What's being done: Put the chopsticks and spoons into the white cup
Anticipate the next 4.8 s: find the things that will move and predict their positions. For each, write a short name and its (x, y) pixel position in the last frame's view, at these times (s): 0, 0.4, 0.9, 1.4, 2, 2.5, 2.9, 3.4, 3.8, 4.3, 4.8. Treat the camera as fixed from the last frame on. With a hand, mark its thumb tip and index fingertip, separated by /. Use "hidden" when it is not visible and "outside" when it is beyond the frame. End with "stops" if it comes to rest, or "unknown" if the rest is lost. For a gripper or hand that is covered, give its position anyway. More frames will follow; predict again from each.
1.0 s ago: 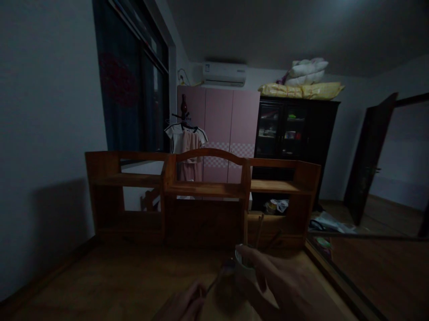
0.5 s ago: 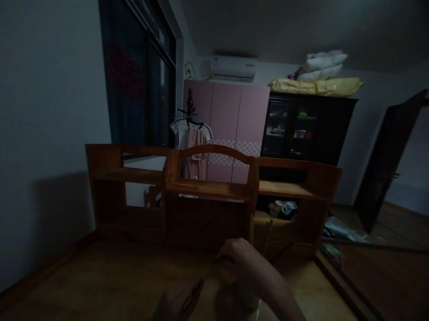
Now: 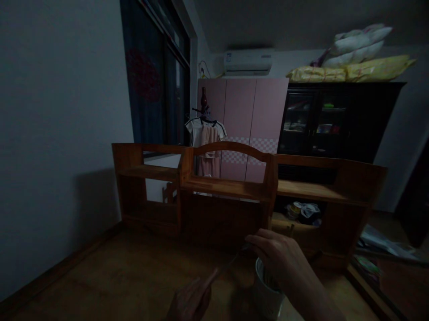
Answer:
metal spoon: (235, 257) (239, 261) (240, 266) (239, 275) (240, 276) (309, 222) (301, 221) (294, 247) (296, 248) (278, 256) (269, 263)
left hand: (209, 293)/(217, 273) (211, 295)/(216, 291) (210, 296)/(219, 288) (209, 300)/(215, 300) (208, 289)/(212, 293) (211, 290)/(217, 286) (215, 294)/(219, 294) (213, 295)/(217, 303) (213, 295)/(217, 305) (214, 297)/(218, 307) unknown
right hand: (257, 244)/(245, 242) (269, 244)/(256, 239) (259, 251)/(249, 245) (251, 262)/(243, 263) (253, 258)/(247, 256) (301, 215)/(305, 210) (305, 224)/(305, 204) (296, 256)/(286, 251) (297, 248)/(290, 243) (276, 254)/(269, 253) (269, 266)/(260, 264)

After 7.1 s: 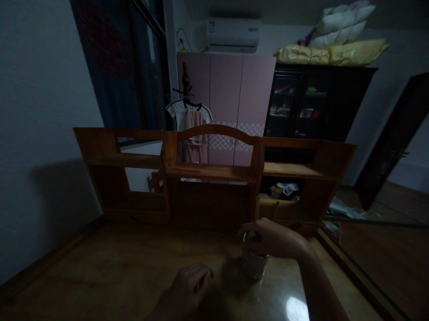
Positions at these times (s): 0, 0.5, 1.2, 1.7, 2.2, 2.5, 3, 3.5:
bunch of wooden chopsticks: (260, 213) (260, 213) (260, 213) (260, 213) (260, 213) (260, 213) (260, 213) (264, 229)
left hand: (210, 275)/(214, 282) (209, 276)/(212, 284) (206, 280)/(211, 287) (205, 282)/(210, 289) (206, 285)/(210, 293) (206, 283)/(212, 283) (206, 282)/(212, 278) (209, 282)/(203, 299)
right hand: (249, 249)/(240, 241) (247, 240)/(244, 227) unknown

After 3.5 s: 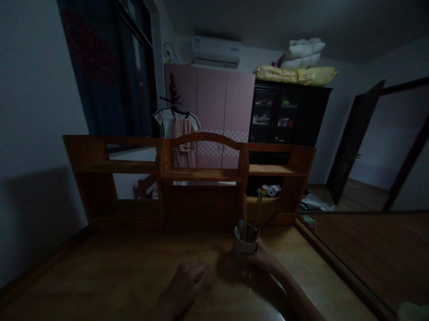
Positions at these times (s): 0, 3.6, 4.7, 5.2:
white cup: (245, 246) (222, 256) (224, 253) (224, 252)
metal spoon: (242, 229) (206, 255) (205, 253) (198, 262)
bunch of wooden chopsticks: (251, 216) (186, 259) (189, 260) (189, 256)
left hand: (207, 270)/(203, 285) (208, 264)/(209, 259) unknown
right hand: (243, 259)/(242, 232) (232, 269)/(225, 238) (236, 266)/(229, 236) (236, 265)/(228, 237)

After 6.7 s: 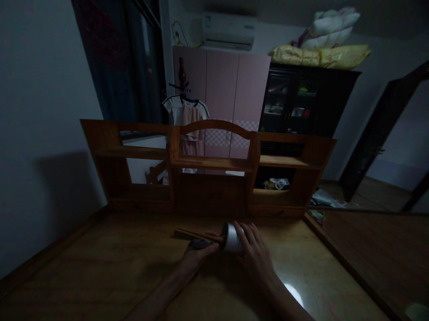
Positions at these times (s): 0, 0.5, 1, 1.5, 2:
metal spoon: (203, 243) (202, 243) (200, 241) (199, 240) (196, 237)
left hand: (218, 244)/(218, 236) (217, 244)/(217, 237) (217, 242)/(215, 236) (214, 240)/(212, 234) (207, 233)/(207, 228)

